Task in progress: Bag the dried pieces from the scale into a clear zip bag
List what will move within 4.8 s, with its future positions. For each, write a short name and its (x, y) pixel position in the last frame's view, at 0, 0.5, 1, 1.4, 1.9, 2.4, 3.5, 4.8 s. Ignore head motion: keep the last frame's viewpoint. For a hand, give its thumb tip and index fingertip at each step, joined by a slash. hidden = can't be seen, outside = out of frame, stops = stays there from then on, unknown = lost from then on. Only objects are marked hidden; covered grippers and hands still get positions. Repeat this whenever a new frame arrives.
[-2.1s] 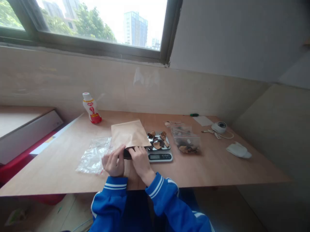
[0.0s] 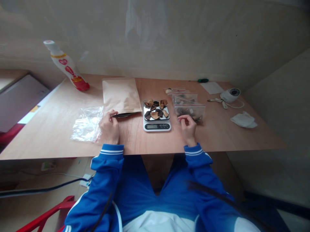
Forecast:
clear zip bag: hidden (91, 120) (94, 110) (133, 117) (146, 109) (138, 112) (139, 115) (136, 117)
left hand: (112, 118)/(118, 113) (102, 128)/(100, 124) (106, 123)/(103, 120) (141, 139)/(145, 129) (132, 118)/(132, 115) (136, 116)/(130, 113) (134, 117)/(130, 113) (127, 118)/(125, 115)
right hand: (183, 119)/(179, 119) (190, 125)/(186, 124) (167, 127)/(162, 124) (152, 125)/(150, 123) (164, 107)/(163, 107) (166, 114)/(165, 112) (159, 116)/(157, 112) (148, 116)/(146, 110)

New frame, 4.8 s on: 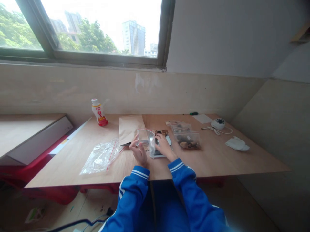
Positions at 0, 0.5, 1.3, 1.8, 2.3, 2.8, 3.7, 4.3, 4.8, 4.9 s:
dark curled dried piece: hidden hidden hidden hidden hidden hidden hidden (164, 132) (161, 169) (161, 169)
right hand: (154, 143)/(152, 138) (157, 143)/(155, 139) (162, 127)/(157, 126) (152, 135)/(151, 134) (154, 120)/(156, 116) (159, 134)/(155, 133) (163, 136)/(161, 132) (164, 133)/(163, 134) (161, 141)/(158, 141) (158, 154)/(156, 153)

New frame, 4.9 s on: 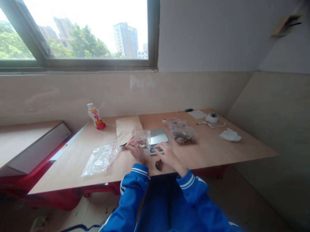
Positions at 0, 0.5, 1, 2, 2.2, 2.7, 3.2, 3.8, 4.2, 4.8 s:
clear zip bag: (141, 141) (146, 142) (148, 143) (161, 151) (160, 153) (161, 155) (161, 157) (157, 155) (159, 157) (161, 157)
dark curled dried piece: (159, 165) (164, 134) hidden hidden hidden hidden hidden hidden hidden hidden
left hand: (135, 142)/(133, 142) (140, 144)/(138, 143) (142, 145)/(140, 144) (156, 149)/(153, 146) (144, 147)/(144, 149) (146, 148)/(145, 149) (143, 149)/(142, 149) (137, 151)/(137, 150) (140, 150)/(139, 148) (143, 150)/(141, 150)
right hand: (155, 151)/(154, 150) (162, 136)/(160, 137) (158, 135)/(156, 131) (170, 144)/(163, 140) (178, 143)/(168, 144) (178, 144)/(175, 145) (177, 146)/(174, 148) (172, 149)/(170, 150) (175, 149)/(173, 148) (176, 148)/(175, 148)

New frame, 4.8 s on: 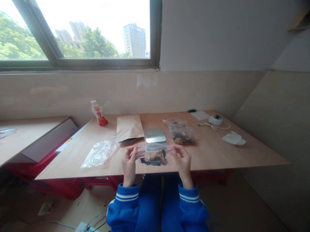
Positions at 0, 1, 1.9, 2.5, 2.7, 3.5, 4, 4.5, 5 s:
clear zip bag: (155, 155) (154, 154) (152, 154) (151, 157) (150, 157) (151, 159) (152, 159) (154, 159) (154, 162)
left hand: (136, 147)/(136, 147) (140, 147)/(141, 148) (141, 149)/(141, 146) (139, 147)/(139, 148) (140, 149)/(141, 150) (141, 151)/(140, 150) (144, 155)/(143, 151) (147, 153)/(147, 153) (150, 157)/(150, 151)
right hand: (171, 148)/(170, 148) (169, 147)/(167, 147) (165, 148)/(165, 145) (164, 148)/(162, 148) (164, 149)/(162, 146) (161, 150)/(160, 149) (160, 153)/(157, 150) (161, 152)/(160, 154) (159, 155)/(156, 149)

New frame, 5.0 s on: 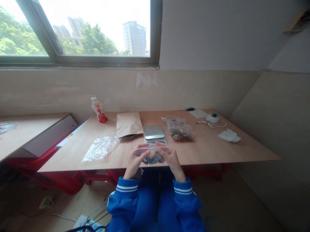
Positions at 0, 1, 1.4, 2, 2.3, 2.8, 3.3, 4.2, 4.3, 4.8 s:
left hand: (149, 150)/(149, 145) (152, 149)/(151, 149) (153, 148)/(153, 149) (151, 148)/(151, 149) (153, 148)/(152, 149) (147, 147)/(148, 147) (153, 152)/(155, 149) (150, 150)/(152, 151) (151, 150)/(153, 151) (149, 149)/(150, 149)
right hand: (158, 148)/(155, 144) (155, 146)/(153, 145) (154, 146)/(153, 147) (152, 147)/(151, 148) (154, 146)/(153, 147) (156, 147)/(156, 143) (161, 148)/(156, 152) (156, 149)/(155, 150) stops

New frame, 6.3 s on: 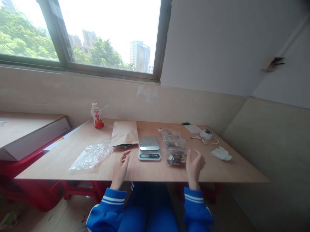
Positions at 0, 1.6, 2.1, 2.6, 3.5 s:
brown kraft paper pouch: (125, 133) (128, 140) (130, 139) (131, 138) (128, 132)
tan dried piece: hidden hidden hidden (130, 154) (142, 166)
left hand: (129, 155)/(131, 152) (125, 148)/(130, 143) (127, 145)/(130, 141) (128, 145)/(132, 142) (126, 140)/(128, 137)
right hand: (188, 152)/(192, 150) (114, 144)/(112, 142) (126, 151)/(123, 151) (132, 153)/(126, 152) (150, 142)/(146, 139)

